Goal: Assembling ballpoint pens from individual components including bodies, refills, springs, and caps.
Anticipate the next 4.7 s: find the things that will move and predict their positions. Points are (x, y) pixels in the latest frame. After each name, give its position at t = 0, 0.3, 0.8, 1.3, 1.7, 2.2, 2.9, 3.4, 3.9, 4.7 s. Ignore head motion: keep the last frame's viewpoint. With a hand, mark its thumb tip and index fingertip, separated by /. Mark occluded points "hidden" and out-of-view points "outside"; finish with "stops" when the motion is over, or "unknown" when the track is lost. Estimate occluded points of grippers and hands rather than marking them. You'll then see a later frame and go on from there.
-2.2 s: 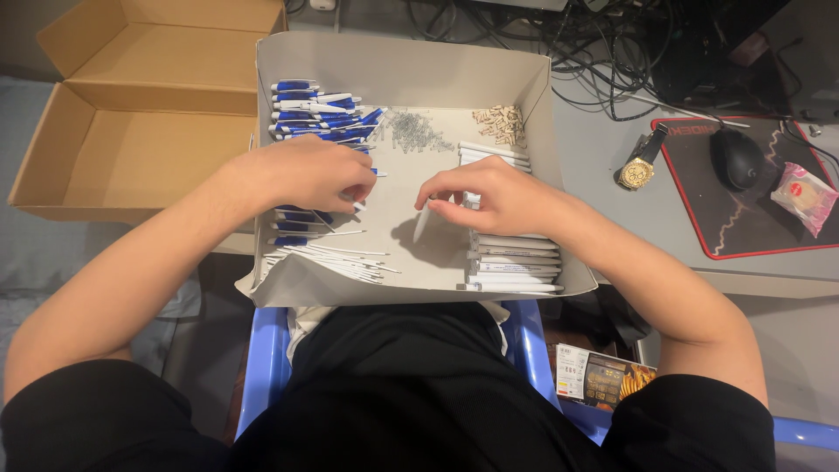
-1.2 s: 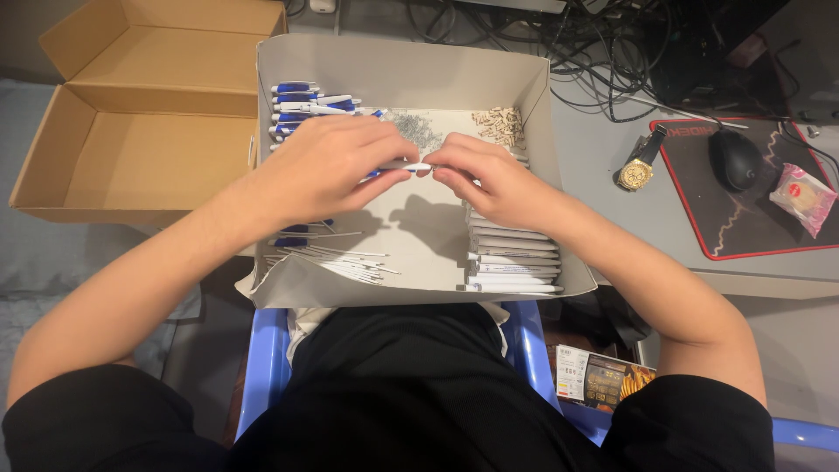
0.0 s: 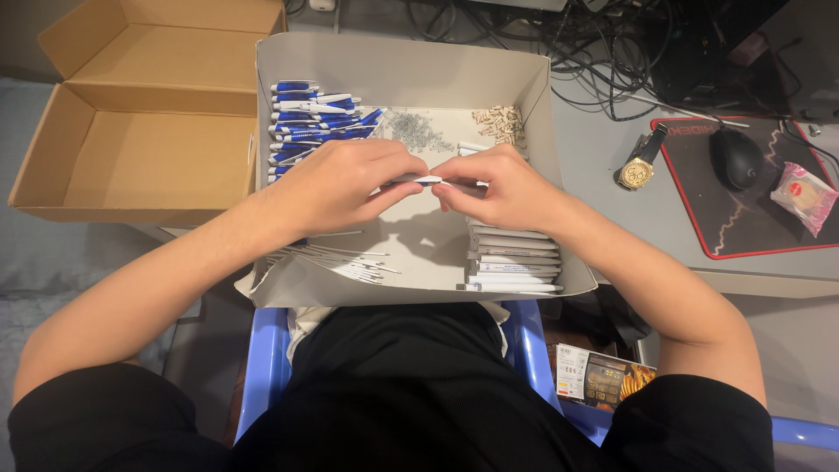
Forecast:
white pen barrel: (467, 185) (465, 189) (464, 194) (462, 199) (458, 196) (456, 199) (449, 194) (430, 200) (432, 218) (435, 225)
blue and white pen grip section: (408, 182) (409, 186) (413, 191) (411, 195) (406, 194) (404, 195) (394, 188) (372, 201) (374, 223) (380, 227)
left hand: (415, 185)/(421, 177) (416, 189)/(420, 182) (420, 196)/(420, 189) (425, 203)/(425, 195) (421, 203)/(424, 197) (422, 203)/(428, 201) (413, 195)/(423, 189) (379, 209)/(395, 199) (380, 228)/(393, 218) (393, 232)/(401, 225)
right hand: (441, 189)/(428, 192) (436, 190)/(428, 193) (431, 199)/(418, 181) (442, 206)/(405, 171) (433, 199)/(405, 158) (441, 202)/(409, 163) (433, 202)/(411, 168) (433, 213)/(432, 209) (459, 224)/(452, 221) (443, 235)/(434, 229)

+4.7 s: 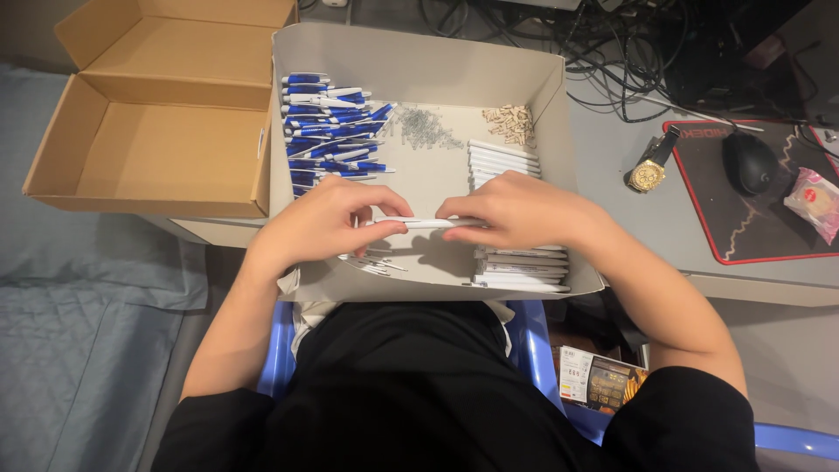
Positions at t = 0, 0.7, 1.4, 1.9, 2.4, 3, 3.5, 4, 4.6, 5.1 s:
right hand: (451, 232)/(442, 226) (453, 232)/(440, 234) (452, 227)/(449, 243) (454, 224)/(445, 228) (454, 225)/(445, 225) (452, 221)/(446, 232) (453, 220)/(445, 238) (454, 222)/(442, 224) stops

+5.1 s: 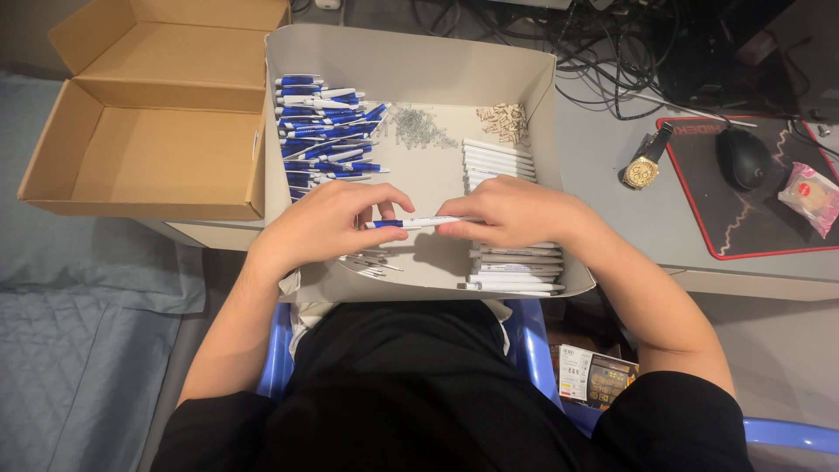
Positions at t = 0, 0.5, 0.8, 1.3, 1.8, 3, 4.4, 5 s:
right hand: (447, 225)/(433, 228) (442, 223)/(470, 243) (444, 219)/(468, 240) (449, 221)/(436, 221) (445, 224)/(439, 229) (445, 219)/(450, 240) (447, 225)/(442, 233) (444, 219)/(453, 240)

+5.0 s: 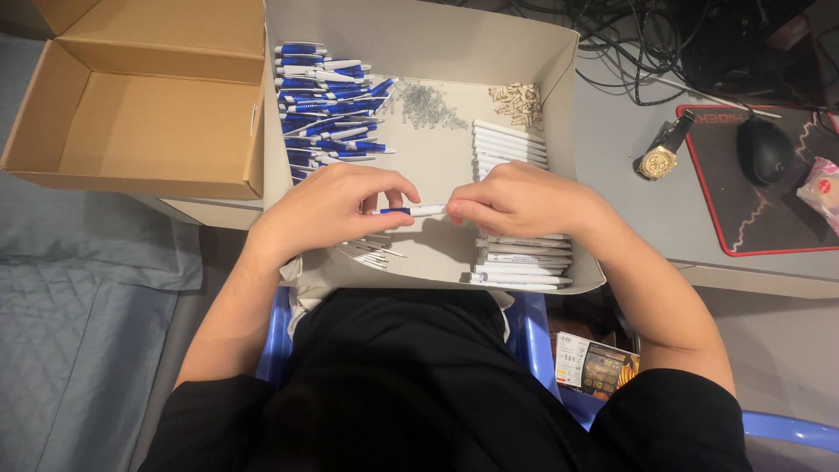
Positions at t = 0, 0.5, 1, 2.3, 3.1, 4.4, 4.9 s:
left hand: (411, 221)/(416, 205) (412, 220)/(415, 201) (405, 198)/(418, 202) (414, 228)/(412, 203) (410, 222)/(414, 202) stops
right hand: (453, 204)/(460, 227) (457, 203)/(446, 212) (458, 208)/(453, 208) (455, 209)/(447, 226) (456, 213)/(453, 213) (457, 208)/(454, 220) (455, 205)/(459, 229)

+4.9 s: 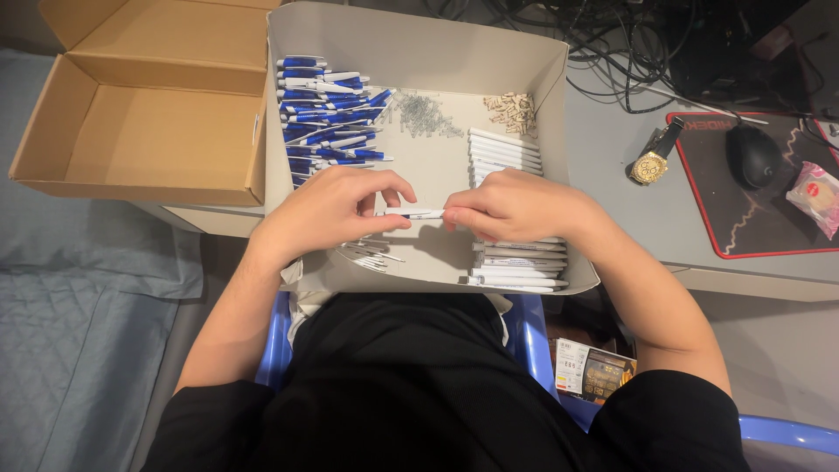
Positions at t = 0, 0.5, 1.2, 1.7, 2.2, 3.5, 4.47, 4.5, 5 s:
left hand: (406, 224)/(411, 202) (410, 218)/(415, 203) (409, 220)/(414, 197) (409, 223)/(412, 201) (408, 223)/(413, 199) (407, 224)/(415, 200) (405, 207)/(417, 198) stops
right hand: (451, 210)/(455, 234) (456, 214)/(450, 215) (450, 220)/(456, 229) (448, 217)/(483, 235) (452, 209)/(460, 227) (448, 218)/(476, 240) (455, 210)/(442, 212) stops

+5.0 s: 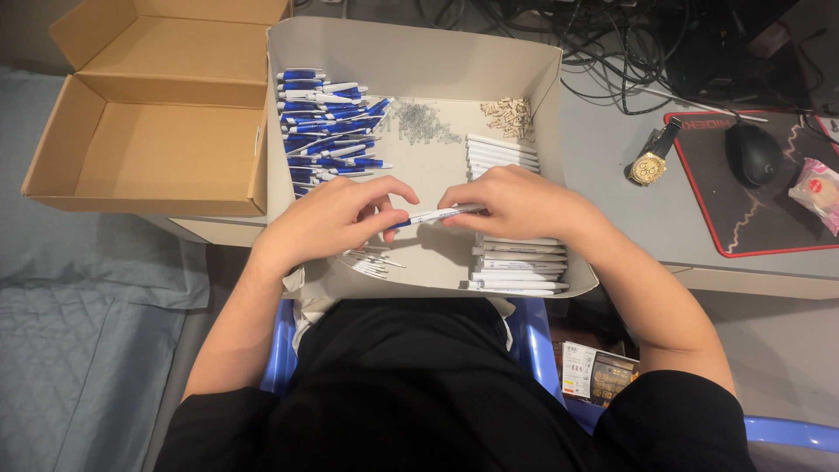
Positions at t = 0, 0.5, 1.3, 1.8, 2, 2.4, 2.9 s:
left hand: (404, 216)/(418, 207) (407, 230)/(412, 202) stops
right hand: (451, 219)/(441, 221) (450, 224)/(440, 226) (447, 227)/(465, 242) (449, 219)/(443, 227) stops

